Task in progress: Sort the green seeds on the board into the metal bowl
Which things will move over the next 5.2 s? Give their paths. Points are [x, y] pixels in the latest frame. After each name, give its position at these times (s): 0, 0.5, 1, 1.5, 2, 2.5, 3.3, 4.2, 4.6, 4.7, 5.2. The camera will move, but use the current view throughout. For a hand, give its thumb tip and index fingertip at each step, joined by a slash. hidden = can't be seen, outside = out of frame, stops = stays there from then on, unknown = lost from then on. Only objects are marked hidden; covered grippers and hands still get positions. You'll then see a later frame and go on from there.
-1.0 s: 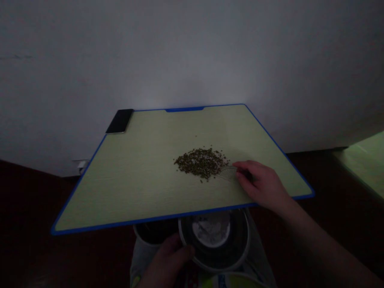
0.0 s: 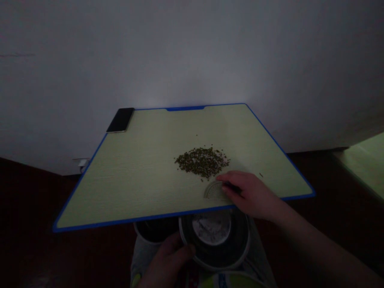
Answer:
metal fork: [221, 183] [217, 198] [229, 178] [227, 178] [236, 174] [238, 176] [236, 171] [237, 171] [235, 167] stops
right hand: [224, 186]/[213, 183] [221, 199]/[209, 199] [233, 183]/[224, 180] [233, 183]/[222, 178] [240, 179]/[231, 173] [243, 181]/[234, 175] [239, 175]/[231, 170] [239, 176]/[232, 170] [238, 172]/[230, 167] stops

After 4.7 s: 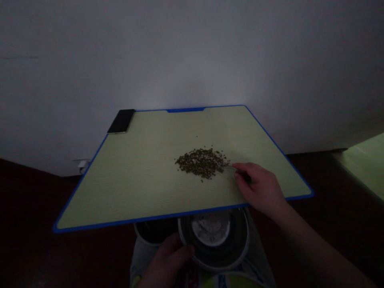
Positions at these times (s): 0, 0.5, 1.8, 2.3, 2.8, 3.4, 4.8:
metal fork: [234, 169] [232, 169] [233, 175] [231, 176] [230, 174] stops
right hand: [238, 173]/[230, 168] [236, 173]/[228, 169] [238, 178]/[230, 175] [236, 179]/[228, 176] [235, 178]/[227, 175] [231, 178]/[223, 174] [233, 177]/[226, 174]

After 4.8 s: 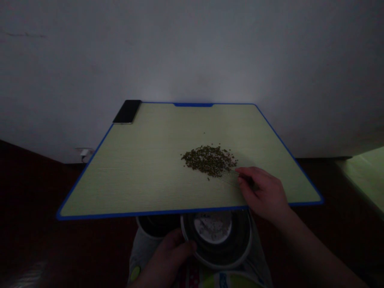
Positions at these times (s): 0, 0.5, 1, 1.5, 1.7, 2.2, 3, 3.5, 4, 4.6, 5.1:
metal fork: [237, 173] [234, 173] [232, 172] [230, 172] [229, 172] [226, 169] [226, 175] [220, 188] [226, 189] [238, 178] [251, 172]
shiny metal bowl: [216, 234] [216, 234] [216, 233] [216, 233] [217, 234] [217, 235] [216, 234] [217, 235] [216, 235] [216, 234] [223, 224]
left hand: [202, 244]/[207, 233] [201, 244]/[206, 233] [203, 244]/[207, 230] [203, 244]/[208, 232] [203, 244]/[209, 230] [205, 245]/[209, 232] [200, 245]/[203, 236] [202, 247]/[206, 234] [204, 248]/[208, 233] [206, 249]/[209, 233] [214, 232]/[217, 224]
right hand: [241, 178]/[234, 173] [238, 176]/[230, 172] [235, 176]/[227, 173] [235, 174]/[226, 171] [233, 173]/[224, 170] [230, 171]/[219, 168] [230, 177]/[219, 173] [226, 190]/[213, 187] [232, 195]/[222, 191] [242, 183]/[233, 177] [249, 178]/[246, 172]

